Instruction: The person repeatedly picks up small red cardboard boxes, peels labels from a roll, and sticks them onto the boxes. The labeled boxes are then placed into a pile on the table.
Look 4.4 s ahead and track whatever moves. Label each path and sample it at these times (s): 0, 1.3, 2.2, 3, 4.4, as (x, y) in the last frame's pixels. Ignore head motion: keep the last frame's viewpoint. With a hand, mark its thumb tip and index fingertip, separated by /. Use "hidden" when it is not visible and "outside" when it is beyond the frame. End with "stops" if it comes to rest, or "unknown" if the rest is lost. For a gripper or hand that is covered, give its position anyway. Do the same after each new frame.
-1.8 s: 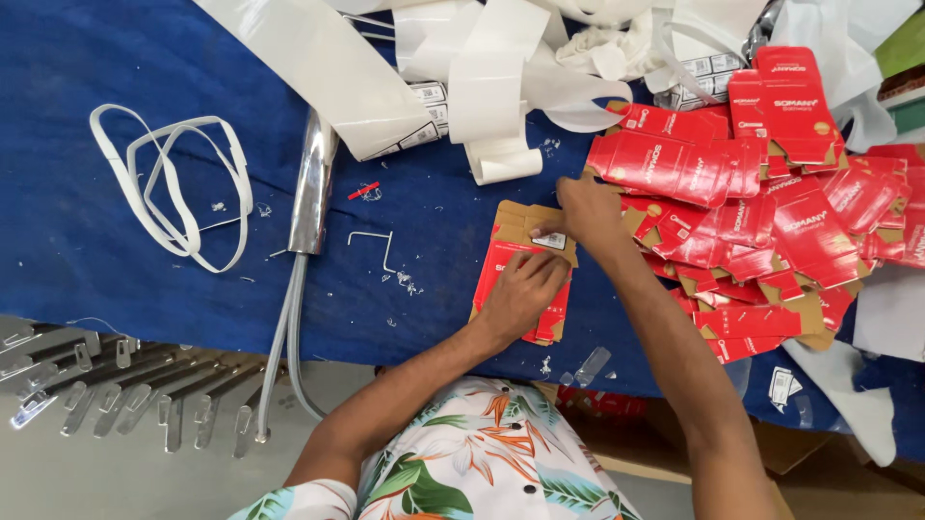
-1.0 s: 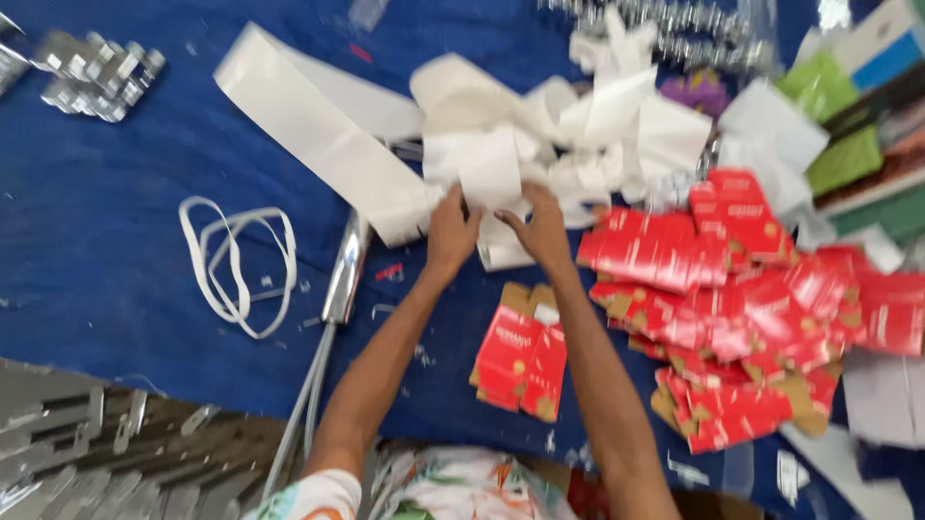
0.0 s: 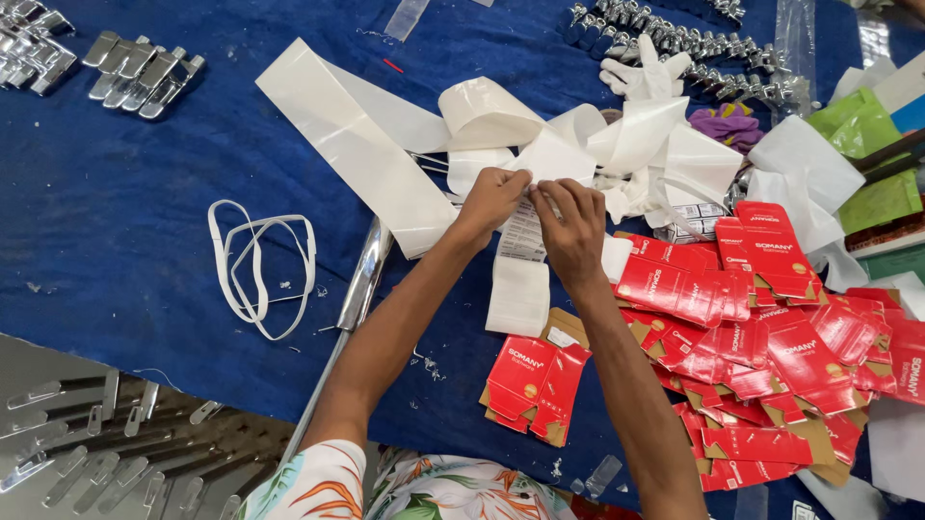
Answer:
flat red cardboard box: (539, 377) (539, 377) (539, 377) (569, 380) (564, 384)
white roll of QR labels: (519, 296) (509, 286) (496, 307) (497, 281) (497, 281)
long white QR label: hidden hidden (636, 220) (573, 387) (570, 391)
left hand: (530, 171)/(530, 201) (499, 205)/(514, 189) (523, 183)/(507, 163) (559, 367)/(566, 355) (558, 368)/(560, 343)
right hand: (540, 203)/(535, 186) (532, 214)/(522, 199) (635, 235)/(653, 224) (570, 389)/(582, 393) (553, 427)/(590, 388)

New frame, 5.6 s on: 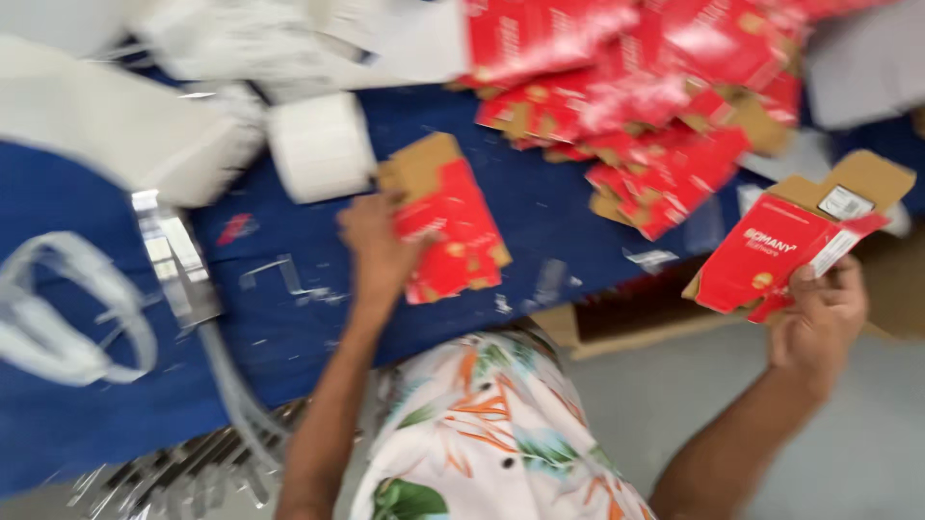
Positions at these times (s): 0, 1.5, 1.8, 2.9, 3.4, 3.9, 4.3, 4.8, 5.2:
flat red cardboard box: (445, 224) (430, 243) (430, 243) (430, 243) (430, 243) (467, 233) (460, 239) (449, 236) (420, 234)
roll of black-bordered labels with backing strip: (217, 137) (176, 145) (140, 134) (163, 99) (183, 113) (191, 146) stops
small black-bordered label: hidden hidden hidden (114, 144) (116, 224) (512, 207) (513, 170) (469, 191) (444, 181)
left hand: (432, 234)/(398, 191) (149, 198)/(139, 196) (105, 148)/(112, 145) (112, 98)/(142, 109) (87, 100)/(102, 103) (484, 239)/(472, 194) (502, 233)/(486, 195) (479, 251)/(487, 234) (288, 52)/(248, 22)
right hand: (805, 261)/(820, 241) (196, 174)/(172, 163) (159, 180)/(113, 161) (153, 176)/(120, 171) (167, 213)/(129, 209) (519, 202)/(530, 172) (517, 165)/(522, 130) (457, 189)/(475, 133) (474, 152)/(473, 116)

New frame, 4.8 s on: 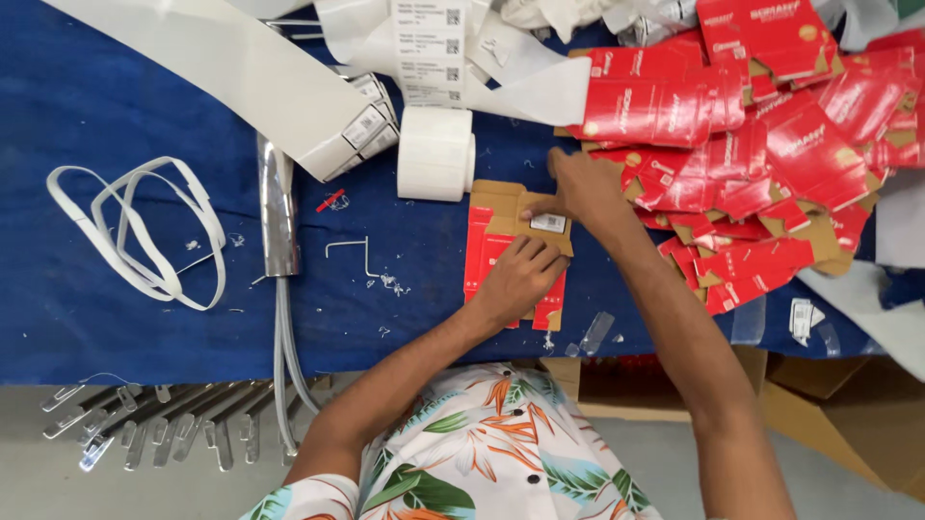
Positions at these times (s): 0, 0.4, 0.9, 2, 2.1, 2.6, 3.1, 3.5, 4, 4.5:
flat red cardboard box: (523, 257) (501, 248) (501, 248) (518, 255) (520, 255) (520, 244) (518, 250) (763, 380) hidden hidden
flat red cardboard box: hidden hidden hidden hidden hidden hidden hidden (501, 251) (498, 237) (479, 241)
white roll of QR labels: (435, 153) (435, 153) (414, 146) stops
small black-bordered label: (548, 221) (533, 206) (533, 206) (533, 206) (533, 206) (533, 206) (536, 205) (812, 376) hidden hidden
long white QR label: hidden hidden hidden (543, 267) (543, 264) (544, 254) (539, 257) (772, 401) hidden hidden
left hand: (552, 275)/(562, 262) (440, 67)/(416, 36) outside (524, 239)/(524, 222) (520, 240)/(521, 226) (521, 238)/(523, 223) (512, 231)/(513, 217) (487, 236)/(467, 206) (488, 234)/(455, 195) (310, 118)/(278, 106)
right hand: (533, 218)/(563, 172) (562, 187)/(569, 157) (425, 24)/outside (551, 257)/(567, 242) (549, 253)/(568, 241) (536, 253)/(572, 225) (530, 278)/(546, 270) (757, 415)/(748, 402) (716, 303)/(714, 304) (427, 154)/(434, 139)

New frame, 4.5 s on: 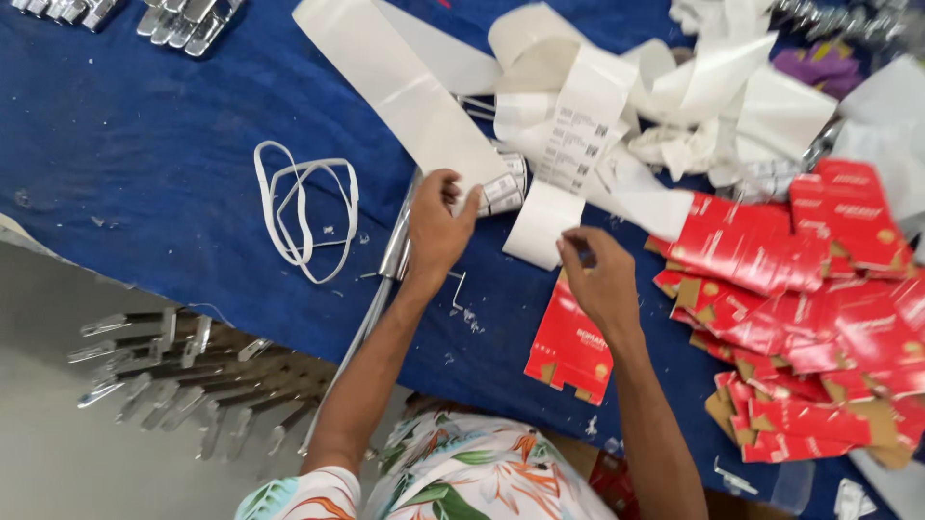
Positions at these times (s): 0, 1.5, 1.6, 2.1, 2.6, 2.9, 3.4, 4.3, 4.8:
flat red cardboard box: (575, 339) (575, 339) (575, 339) (579, 326) (582, 327) (564, 324) stops
roll of black-bordered labels with backing strip: (493, 185) (493, 185) (493, 185) (493, 185) (493, 185) (493, 185) (493, 185) (463, 159) (477, 154)
long white QR label: hidden (633, 192) (612, 260) (561, 321) (550, 312) stops
left hand: (478, 189)/(456, 173) (529, 94)/(500, 62) (549, 178)/(535, 150) (558, 296)/(575, 277) (559, 293)/(576, 276) (532, 249)/(535, 228) (493, 219)/(464, 207) (454, 157)/(454, 124) (453, 151)/(446, 120)
right hand: (562, 243)/(569, 234) (655, 180)/(680, 162) (623, 259)/(652, 232) (560, 315)/(581, 316) (551, 365)/(590, 329) (573, 336)/(595, 322) (589, 304)/(603, 291) (476, 181)/(473, 161) (489, 200)/(482, 190)

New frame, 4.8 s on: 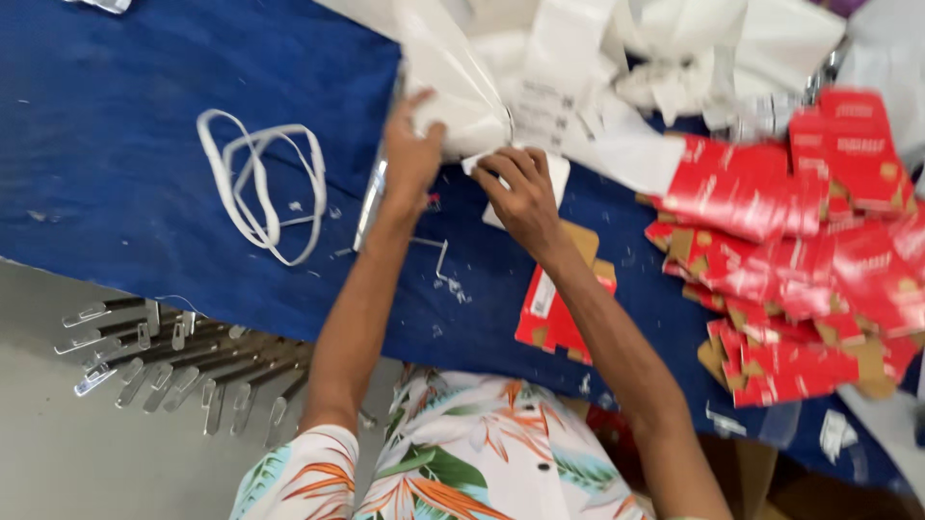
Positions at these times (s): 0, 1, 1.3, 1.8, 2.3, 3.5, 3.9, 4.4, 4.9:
flat red cardboard box: (567, 299) (574, 302) (573, 306) (563, 320) (583, 328) hidden hidden hidden hidden
stack of flat red boxes: hidden hidden hidden (807, 353) (807, 353) (774, 335) (794, 417) (704, 340) (645, 288)
roll of black-bordered labels with backing strip: (470, 130) (499, 153) stops
long white QR label: (543, 296) hidden hidden (555, 298) (579, 316) hidden hidden hidden hidden
small black-bordered label: (474, 163) (595, 249) (594, 259) (592, 278) (620, 287) hidden hidden hidden hidden
left hand: (442, 126)/(434, 89) (584, 307)/(573, 242) (585, 301)/(569, 260) (565, 278)/(573, 267) (590, 292)/(603, 281) (645, 336)/(645, 325) (660, 364)/(656, 344) (646, 347)/(641, 329) (602, 279)/(599, 278)
right hand: (484, 184)/(476, 174) (589, 244)/(596, 219) (568, 244)/(581, 231) (603, 290)/(613, 231) (614, 296)/(626, 289) (740, 340)/(753, 339) (775, 464)/(790, 459) (689, 362)/(699, 351) (723, 370)/(703, 346)

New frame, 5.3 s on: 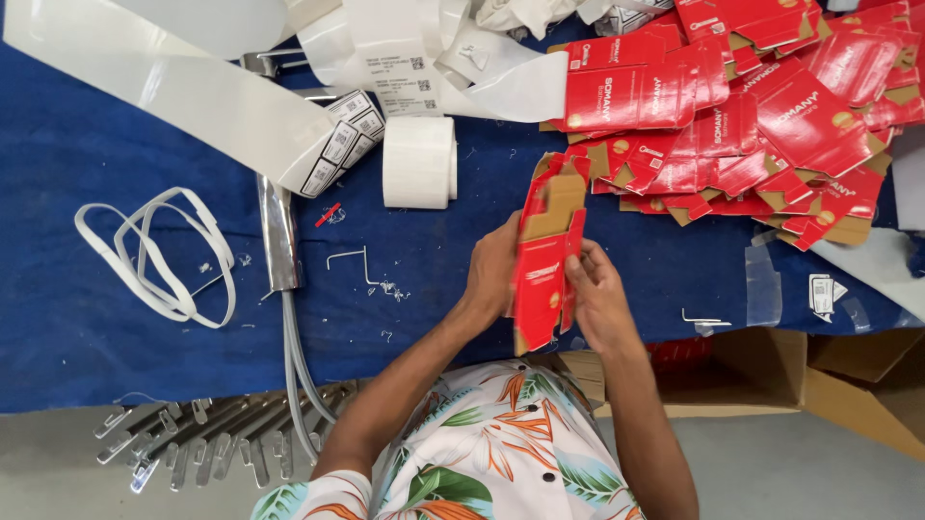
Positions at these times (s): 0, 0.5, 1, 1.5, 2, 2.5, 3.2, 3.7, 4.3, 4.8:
stack of flat red boxes: (546, 253) (545, 241) (547, 267) (537, 258) (517, 263) (517, 263) (517, 263) (517, 263) (535, 262) (537, 256)
white roll of QR labels: (419, 162) (419, 162) (419, 162) (419, 162) (419, 162) (371, 161) (395, 150) (416, 168) stops
long white QR label: hidden hidden hidden hidden hidden hidden hidden (520, 202) (555, 256) (558, 255)
left hand: (541, 240)/(532, 215) (531, 245)/(533, 234) (614, 212)/(587, 201) (502, 256)/(473, 222) (300, 190)/(262, 200) (310, 74)/(267, 42) (360, 37)/(370, 48) (381, 97)/(355, 88) (531, 245)/(530, 227) (529, 242)/(529, 227)
right hand: (577, 255)/(570, 242) (576, 234)/(575, 218) (570, 262)/(563, 227) (548, 242)/(575, 212) (471, 225)/(483, 184) (367, 79)/(376, 34) (347, 70)/(339, 60) (533, 193)/(545, 163) (549, 235)/(576, 233) (558, 286)/(589, 255)

